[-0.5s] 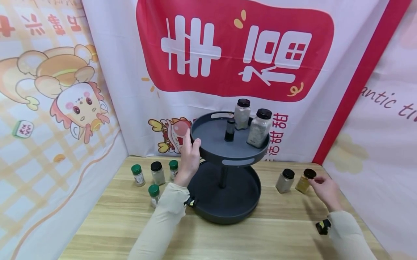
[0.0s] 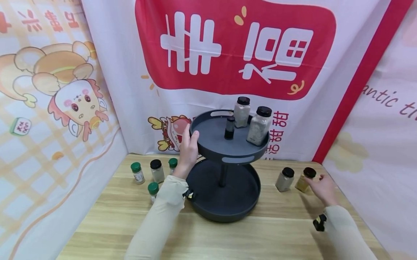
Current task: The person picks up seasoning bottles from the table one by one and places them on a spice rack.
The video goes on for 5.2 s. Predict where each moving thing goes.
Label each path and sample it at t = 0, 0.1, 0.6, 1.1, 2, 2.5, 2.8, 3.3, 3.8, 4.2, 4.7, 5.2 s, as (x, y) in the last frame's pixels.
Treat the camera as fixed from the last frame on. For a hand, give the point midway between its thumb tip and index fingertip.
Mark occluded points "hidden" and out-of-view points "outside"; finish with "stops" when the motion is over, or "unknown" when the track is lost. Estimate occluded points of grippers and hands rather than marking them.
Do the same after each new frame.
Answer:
black-capped jar of yellow spice: (305, 180) (305, 180) (305, 179) (305, 179) (306, 180) (307, 180) (309, 179) (312, 177) (313, 177) (312, 176) (312, 172) (307, 169)
right hand: (309, 176) (309, 176) (308, 174) (302, 175) (302, 175) (302, 176) (305, 175) (307, 174) (308, 174) (308, 173) (308, 170) (303, 167)

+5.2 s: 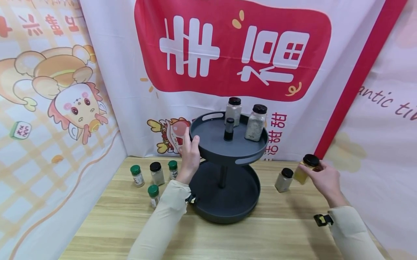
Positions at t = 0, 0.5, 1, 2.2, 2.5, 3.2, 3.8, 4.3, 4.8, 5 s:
black-capped jar of yellow spice: (306, 169) (302, 167) (300, 166) (297, 166) (296, 165) (296, 163) (296, 157) (296, 150) (294, 142) (292, 141)
right hand: (301, 167) (299, 166) (297, 166) (293, 164) (292, 163) (292, 161) (292, 154) (291, 147) (289, 138) (287, 136)

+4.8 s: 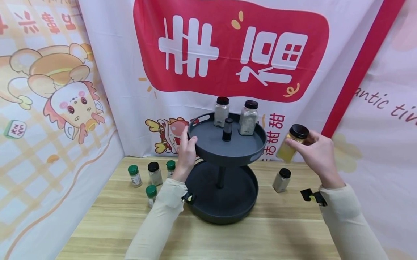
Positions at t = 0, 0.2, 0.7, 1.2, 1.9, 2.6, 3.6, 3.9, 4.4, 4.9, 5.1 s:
black-capped jar of yellow spice: (292, 143) (290, 142) (289, 137) (288, 135) (283, 131) (277, 128) (267, 124) (264, 123) (260, 124) (258, 127) (259, 128)
right hand: (287, 138) (286, 137) (284, 132) (284, 129) (280, 125) (275, 120) (264, 116) (261, 116) (257, 117) (255, 121) (255, 122)

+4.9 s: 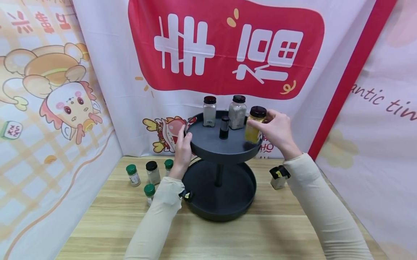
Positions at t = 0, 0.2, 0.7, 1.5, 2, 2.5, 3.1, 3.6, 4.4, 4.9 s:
right hand: (251, 119) (251, 120) (252, 125) (252, 125) (252, 123) (266, 125) (275, 145) (282, 156) (287, 167) (285, 171)

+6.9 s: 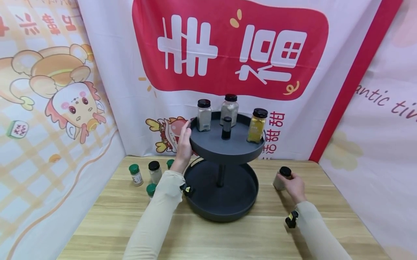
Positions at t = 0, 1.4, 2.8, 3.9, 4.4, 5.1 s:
black-capped jar of gray-brown spice: (281, 178) (282, 177) (283, 160) (287, 149) (287, 142) (289, 133)
right hand: (277, 174) (278, 174) (280, 160) (283, 145) (285, 136) (287, 127)

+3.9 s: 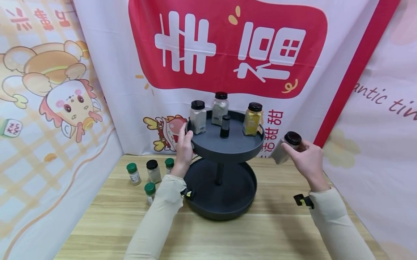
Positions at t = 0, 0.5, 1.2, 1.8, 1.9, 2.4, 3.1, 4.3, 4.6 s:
black-capped jar of gray-brown spice: (286, 148) (287, 141) (288, 132) (282, 125) (280, 124) (274, 123) (270, 121) (258, 125) (256, 127)
right hand: (282, 144) (284, 135) (286, 125) (280, 117) (279, 117) (273, 116) (268, 114) (254, 121) (253, 122)

